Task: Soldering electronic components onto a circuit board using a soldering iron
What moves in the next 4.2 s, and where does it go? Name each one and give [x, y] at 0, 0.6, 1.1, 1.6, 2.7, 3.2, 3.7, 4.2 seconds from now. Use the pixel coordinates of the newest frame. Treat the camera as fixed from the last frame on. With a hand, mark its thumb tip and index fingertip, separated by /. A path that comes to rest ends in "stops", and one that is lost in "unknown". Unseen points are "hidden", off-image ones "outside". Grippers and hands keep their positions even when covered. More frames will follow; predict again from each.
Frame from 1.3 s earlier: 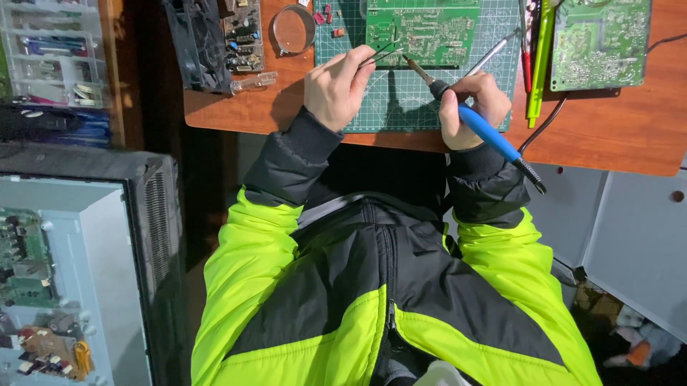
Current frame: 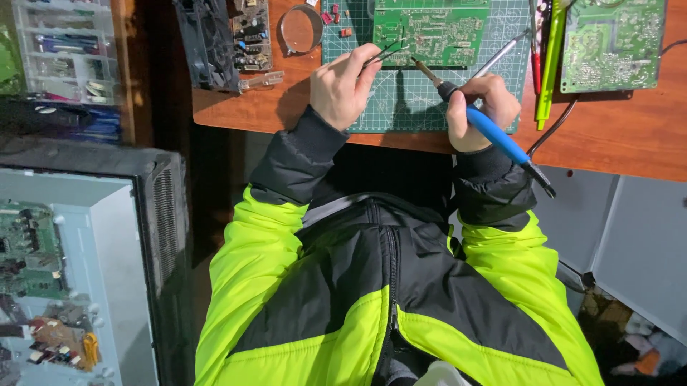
blue soldering iron: [483, 123] [481, 126] [477, 123] [471, 124] [470, 123] [472, 114] [480, 95] [478, 96]
black tweezers: [381, 55] [373, 58] [374, 61] [373, 60] [370, 57] stops
left hand: [378, 65]/[377, 50] [373, 72]/[371, 52] [373, 73]/[365, 77] [372, 68]/[362, 77] [370, 66]/[366, 68] [369, 65]/[364, 61] [370, 67]/[367, 55] [371, 66]/[367, 62]
right hand: [457, 89]/[464, 96] [454, 95]/[459, 97] [449, 94]/[455, 97] [440, 94]/[447, 96] [438, 95]/[444, 98] [443, 87]/[449, 89] [452, 62]/[456, 76] [450, 64]/[455, 81]

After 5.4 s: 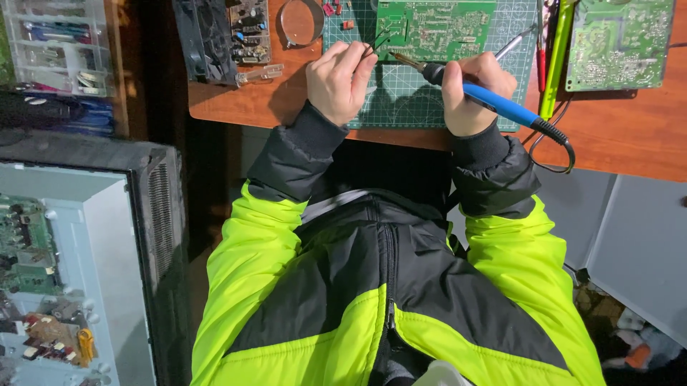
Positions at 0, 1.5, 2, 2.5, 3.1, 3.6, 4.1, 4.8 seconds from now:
blue soldering iron: [481, 94] [478, 98] [481, 97] [480, 96] [487, 96] [507, 103] [487, 98] [523, 82]
black tweezers: [370, 50] [371, 50] [370, 49] [368, 49] [357, 49] [347, 44] [366, 16] [399, 74]
left hand: [372, 58]/[366, 58] [373, 58]/[372, 48] [371, 57]/[369, 53] [370, 57]/[369, 50] [363, 54]/[365, 43] [351, 55]/[354, 48] [373, 23]/[365, 23] [404, 76]/[403, 91]
right hand: [452, 62]/[460, 81] [452, 65]/[457, 82] [455, 64]/[459, 82] [454, 66]/[455, 79] [466, 63]/[462, 76] [494, 72]/[486, 79] [467, 78]/[476, 72] [517, 55]/[517, 42]

